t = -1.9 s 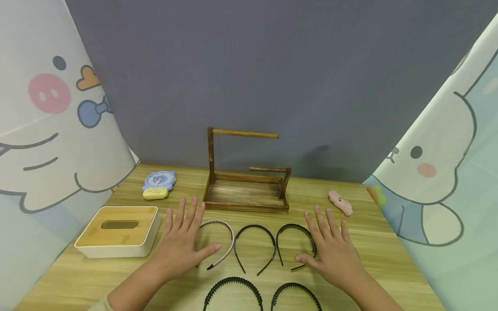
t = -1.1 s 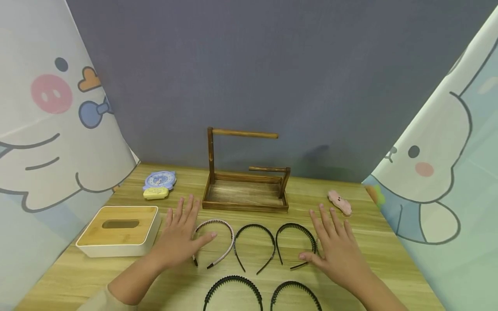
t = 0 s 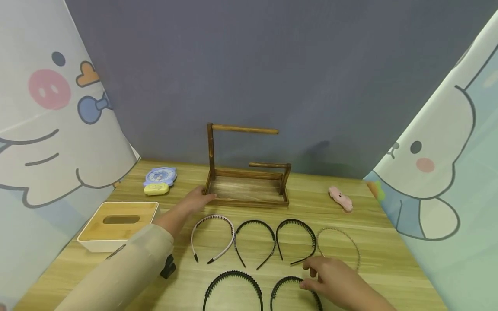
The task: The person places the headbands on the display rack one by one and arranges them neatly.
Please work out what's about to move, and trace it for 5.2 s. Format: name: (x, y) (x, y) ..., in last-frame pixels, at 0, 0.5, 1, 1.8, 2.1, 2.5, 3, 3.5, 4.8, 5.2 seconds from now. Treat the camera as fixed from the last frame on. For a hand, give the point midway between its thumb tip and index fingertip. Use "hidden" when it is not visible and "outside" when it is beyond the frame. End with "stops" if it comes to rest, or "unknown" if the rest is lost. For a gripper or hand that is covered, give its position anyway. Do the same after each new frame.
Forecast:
black toothed headband: (294, 295) (295, 296) (296, 294) (296, 294) (295, 285) (296, 235) (298, 180) (299, 147) (264, 141) (250, 141)
right hand: (303, 287) (305, 297) (306, 293) (314, 292) (316, 275) (322, 237) (321, 181) (319, 143) (272, 134) (257, 134)

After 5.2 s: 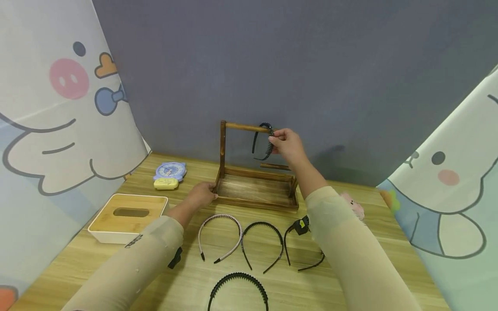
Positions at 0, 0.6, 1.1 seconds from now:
black toothed headband: (263, 141) (247, 141) (237, 139)
right hand: (270, 135) (250, 135) (240, 134)

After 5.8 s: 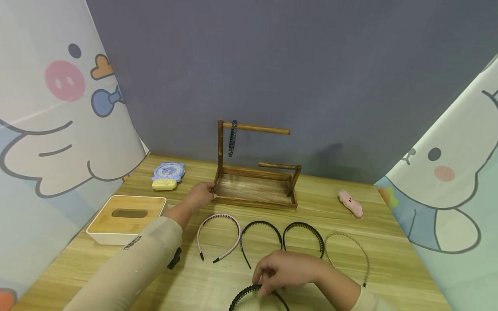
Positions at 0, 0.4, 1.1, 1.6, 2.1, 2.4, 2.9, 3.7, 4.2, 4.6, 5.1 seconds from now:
wide black toothed headband: (258, 298) (261, 297) (267, 241) (293, 195) (313, 162) (311, 148) (307, 139) (285, 136) (267, 138) (256, 139) (250, 141)
right hand: (257, 298) (264, 295) (287, 233) (320, 190) (337, 161) (332, 148) (321, 135) (293, 133) (272, 135) (259, 137) (251, 140)

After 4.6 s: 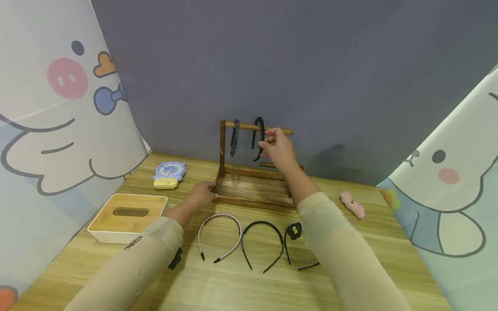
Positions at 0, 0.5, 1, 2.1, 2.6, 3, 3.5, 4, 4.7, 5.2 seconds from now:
right hand: (261, 137) (254, 139) (253, 140) (271, 147) (283, 166) (299, 183) (325, 200) (346, 220) (359, 247) (365, 249)

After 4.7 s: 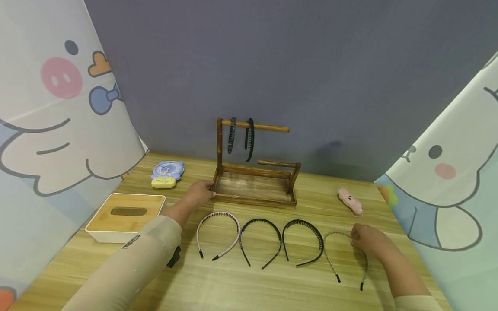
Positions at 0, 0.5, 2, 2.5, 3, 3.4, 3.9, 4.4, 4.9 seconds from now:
thin beige headband: (346, 258) (346, 260) (347, 229) (340, 196) (331, 160) (320, 143) (302, 136) (287, 137) (271, 137)
right hand: (356, 243) (362, 245) (368, 220) (359, 196) (346, 160) (329, 143) (308, 135) (291, 136) (273, 137)

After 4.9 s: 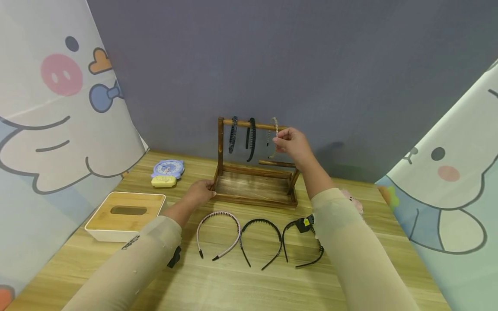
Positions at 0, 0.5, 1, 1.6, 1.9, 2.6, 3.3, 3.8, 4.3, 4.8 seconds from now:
right hand: (275, 137) (265, 140) (265, 141) (266, 141) (270, 139) (308, 154) (329, 195) (319, 225) (318, 240) (321, 235)

